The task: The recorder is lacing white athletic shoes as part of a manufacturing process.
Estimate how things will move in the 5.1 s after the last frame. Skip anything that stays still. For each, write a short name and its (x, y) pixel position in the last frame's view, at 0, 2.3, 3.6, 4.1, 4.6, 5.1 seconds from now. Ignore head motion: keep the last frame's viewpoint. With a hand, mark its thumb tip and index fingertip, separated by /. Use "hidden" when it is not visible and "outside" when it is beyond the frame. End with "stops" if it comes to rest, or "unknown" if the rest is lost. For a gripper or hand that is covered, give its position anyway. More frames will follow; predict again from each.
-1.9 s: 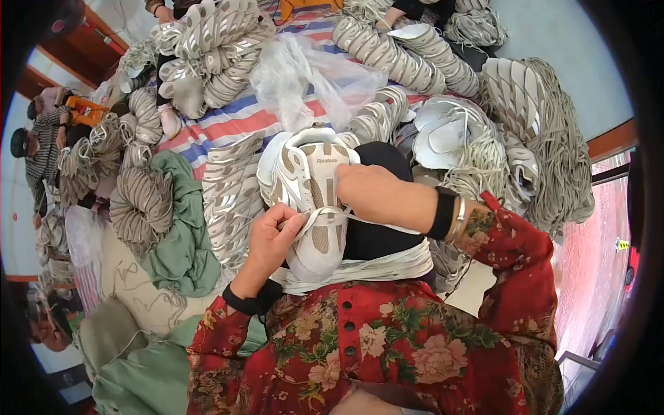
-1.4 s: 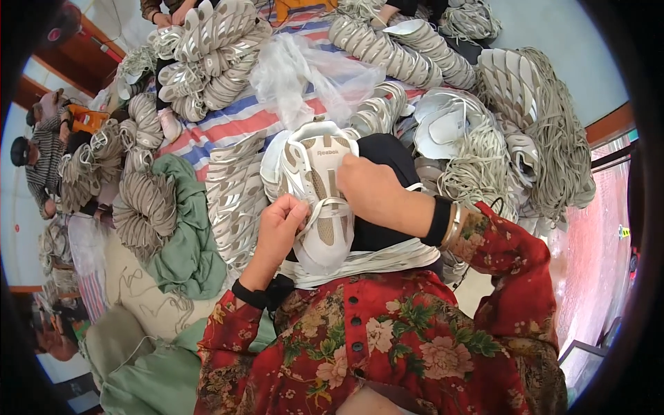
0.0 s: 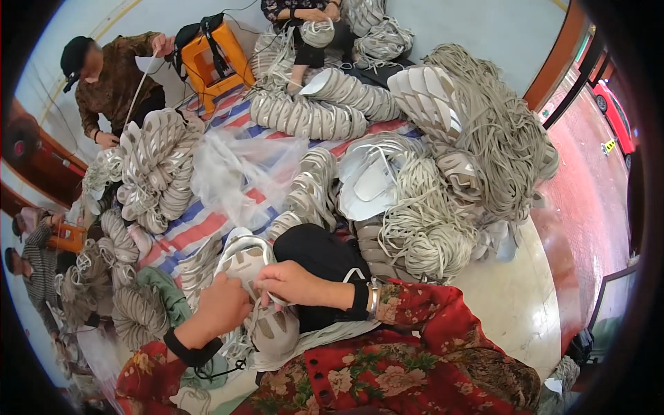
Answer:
white and beige sneaker upper: (261, 299) (263, 293) (277, 290) stops
flat white shoelace: (261, 301) (316, 250) (284, 287) (283, 293) (291, 292) (302, 283)
left hand: (249, 306)/(243, 305) (282, 266)/(287, 276) (257, 310)/(251, 305) (251, 308)/(244, 305) (267, 309)/(269, 302) (272, 307)/(273, 299)
right hand: (260, 285)/(260, 290) (305, 248)/(285, 237) (284, 285)/(282, 290) (288, 300)/(280, 296) (288, 304)/(282, 299) (307, 304)/(309, 312)

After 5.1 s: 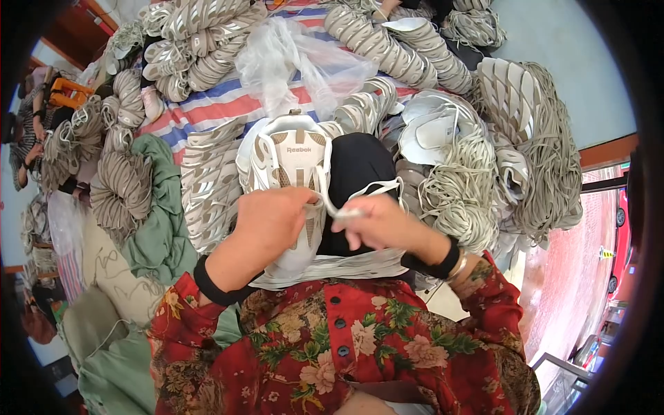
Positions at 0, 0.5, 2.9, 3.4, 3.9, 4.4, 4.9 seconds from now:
flat white shoelace: (326, 199) (317, 194) (311, 184) (293, 202) stops
left hand: (303, 211)/(309, 202) (311, 219)/(305, 205) (236, 179)/(250, 183) (73, 244)/(72, 245) (176, 174)/(181, 168) (247, 187)/(257, 181) (270, 198)/(267, 210)
right hand: (343, 221)/(340, 232) (326, 89)/(323, 114) (407, 143)/(426, 146) (535, 165)/(531, 171) (487, 117)/(480, 101) (356, 185)/(349, 170) (351, 157)/(345, 142)

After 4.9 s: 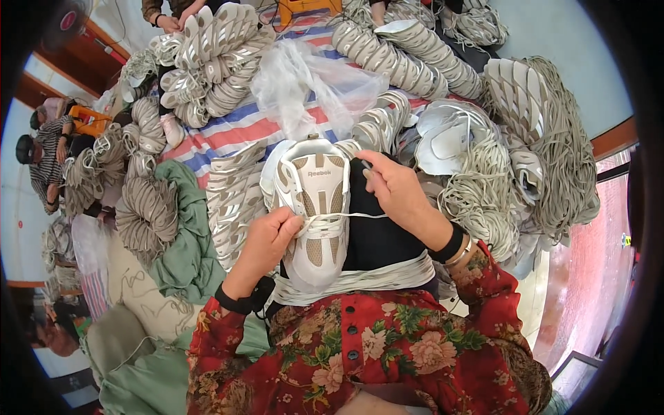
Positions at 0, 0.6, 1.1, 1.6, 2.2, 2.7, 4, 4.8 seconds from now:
flat white shoelace: (322, 220) (323, 221) (321, 221) (318, 220) (322, 218) (318, 219) (316, 210) (336, 218)
left hand: (296, 219)/(293, 231) (300, 211)/(292, 221) (295, 215)/(290, 226) (296, 213)/(297, 200) (292, 225)/(291, 217) (328, 175)/(322, 183) (88, 217)/(88, 213) (317, 227)/(330, 218)
right hand: (370, 176)/(363, 162) (360, 213)/(360, 213) (357, 218)/(352, 211) (350, 212)/(349, 209) (351, 207)/(347, 205) (351, 210)/(347, 206) (523, 129)/(520, 126) (361, 276)/(359, 267)

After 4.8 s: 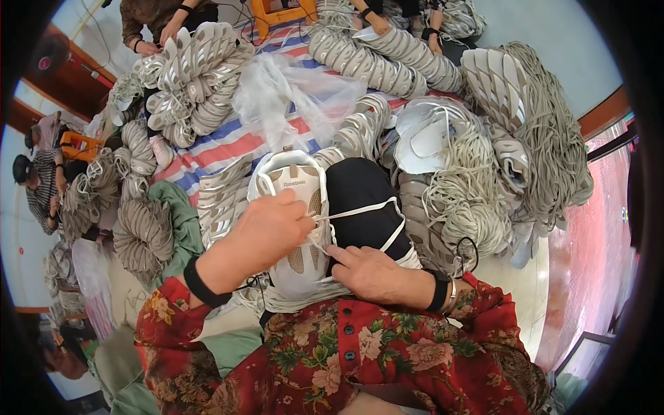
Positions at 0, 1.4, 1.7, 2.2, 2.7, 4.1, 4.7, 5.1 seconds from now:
flat white shoelace: (317, 226) (306, 220) (307, 219) (306, 221) (305, 220) (306, 222) (308, 225) (314, 220)
left hand: (297, 236)/(309, 227) (277, 227)/(272, 234) (275, 224)/(266, 215) (245, 216)/(247, 214) (153, 178)/(153, 166) (269, 233)/(273, 240) (279, 224)/(276, 237) (288, 210)/(282, 214)
right hand: (347, 281)/(345, 272) (367, 172)/(365, 184) (413, 166)/(405, 172) (333, 239)/(335, 242) (330, 235)/(325, 228) (342, 211)/(345, 214) (339, 395)/(317, 391) (363, 401)/(356, 390)

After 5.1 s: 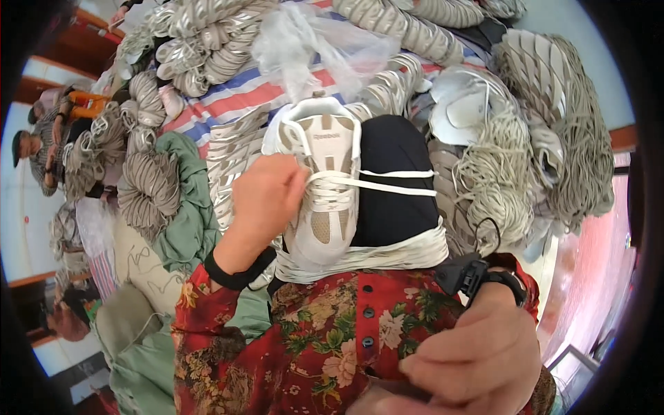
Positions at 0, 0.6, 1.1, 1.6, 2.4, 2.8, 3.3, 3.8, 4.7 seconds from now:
white and beige sneaker upper: (323, 182) (309, 190) (312, 191) (307, 197) (311, 192) stops
flat white shoelace: (331, 184) (319, 193) (322, 193) (323, 193) (323, 189) (325, 187) (331, 186) (355, 173) (352, 176)
left hand: (302, 171)/(295, 176) (293, 192)/(286, 174) (302, 164)/(294, 168) (307, 154)/(304, 159) (299, 166)/(297, 164) (301, 165)/(297, 165) (309, 167)/(316, 154) (327, 173)/(330, 164) (341, 184)/(335, 176)
right hand: outside (360, 178)/(355, 171) (347, 173)/(352, 165) (382, 39)/(368, 47) (340, 156)/(340, 152) (341, 155)/(342, 151) (347, 150)/(341, 152) (360, 120)/(358, 123) (339, 147)/(340, 148)

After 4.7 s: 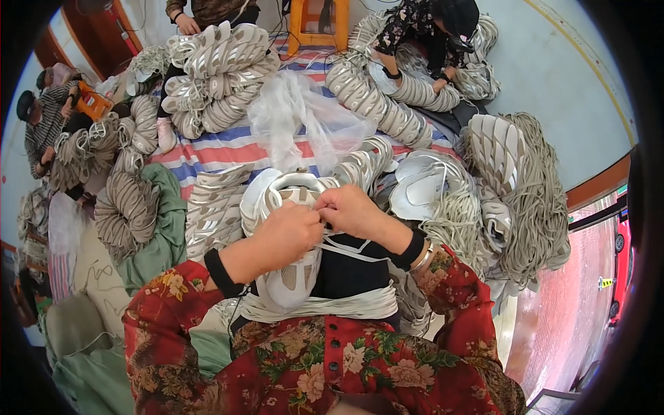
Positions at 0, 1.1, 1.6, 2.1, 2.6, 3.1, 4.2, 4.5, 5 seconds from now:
flat white shoelace: (327, 237) (300, 246) (305, 243) (305, 239) (302, 237) stops
left hand: (316, 242)/(313, 234) (289, 223)/(286, 221) (293, 226)/(287, 218) (296, 228)/(286, 222) (250, 213)/(257, 237) (115, 182)/(120, 182) (278, 239)/(267, 234) (273, 236)/(271, 235) (263, 233)/(258, 230)
right hand: (320, 212)/(320, 213) (320, 224)/(325, 220) (308, 216)/(307, 225) (325, 232)/(336, 234) (332, 252)/(331, 255) (462, 176)/(461, 202) (386, 222)/(388, 222) (404, 214)/(408, 216) (370, 237)/(371, 229)

